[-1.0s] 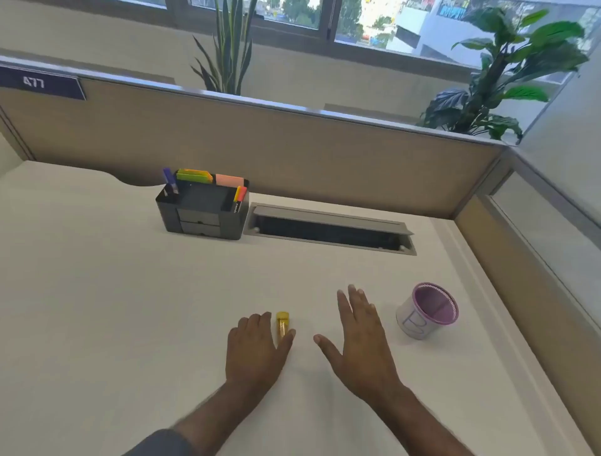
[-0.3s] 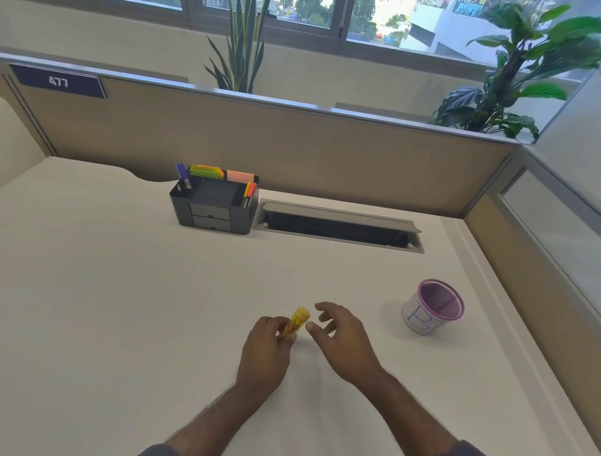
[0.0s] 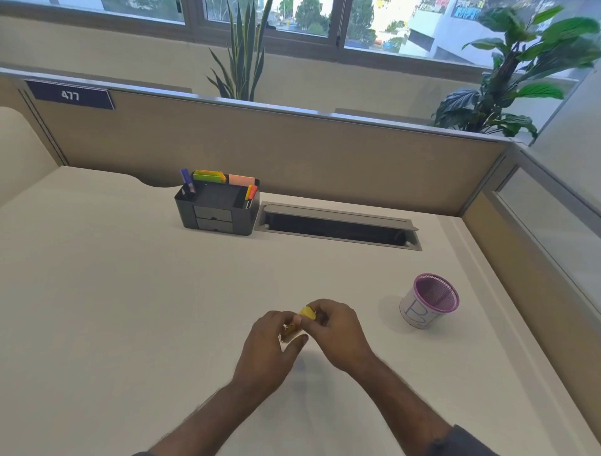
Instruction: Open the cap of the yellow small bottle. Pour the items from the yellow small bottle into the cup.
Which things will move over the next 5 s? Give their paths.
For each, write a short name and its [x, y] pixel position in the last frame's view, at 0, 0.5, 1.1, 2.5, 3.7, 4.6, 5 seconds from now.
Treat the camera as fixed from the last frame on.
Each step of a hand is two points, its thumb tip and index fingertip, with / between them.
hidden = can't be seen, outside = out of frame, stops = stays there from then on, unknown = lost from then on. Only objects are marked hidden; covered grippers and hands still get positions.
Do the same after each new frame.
small translucent yellow bottle: [293, 328] [294, 330] [295, 333] [264, 329] [426, 289] [460, 295] [462, 294]
yellow bottle cap: [307, 313] [309, 322] [315, 314] [278, 333] stops
left hand: [300, 331]/[302, 322] [299, 334]/[312, 332] [290, 341]/[296, 329] [271, 334]/[271, 321] [351, 333]/[332, 302] stops
right hand: [297, 317]/[302, 320] [298, 325]/[303, 333] [306, 322]/[311, 321] [287, 335]/[290, 307] [423, 297]/[429, 290] [454, 290]/[459, 291] [454, 288]/[460, 289]

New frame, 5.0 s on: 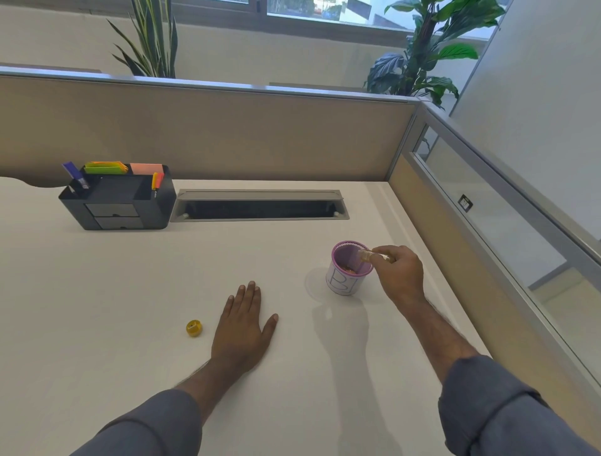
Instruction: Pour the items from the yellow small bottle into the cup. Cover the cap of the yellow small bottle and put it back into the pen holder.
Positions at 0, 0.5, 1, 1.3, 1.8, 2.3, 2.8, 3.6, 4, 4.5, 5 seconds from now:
small translucent yellow bottle: [372, 257] [370, 259] [354, 241] [324, 238] [262, 250] [211, 272] [195, 285] [204, 277] [207, 279] [207, 271] [195, 272]
yellow bottle cap: [193, 328] [193, 328] [193, 328] [192, 328] [188, 328] [161, 273] [164, 274] [186, 273] [188, 280] [183, 270] [171, 272]
left hand: [272, 313]/[254, 284] [272, 313]/[254, 285] [267, 310]/[252, 283] [232, 321]/[224, 293] [196, 331]/[191, 319] [172, 272]/[174, 269] [158, 270]/[178, 260] [181, 270]/[201, 270] [180, 268]/[195, 287] [181, 265]/[198, 256] [172, 269]/[184, 265]
right hand: [364, 252]/[371, 252] [358, 263]/[359, 251] [358, 246]/[356, 243] [329, 248]/[328, 241] [270, 258]/[271, 252] [222, 281]/[219, 274] [204, 290]/[201, 284] [218, 275]/[211, 271] [216, 286]/[208, 267] [218, 280]/[214, 255] [204, 280]/[198, 259]

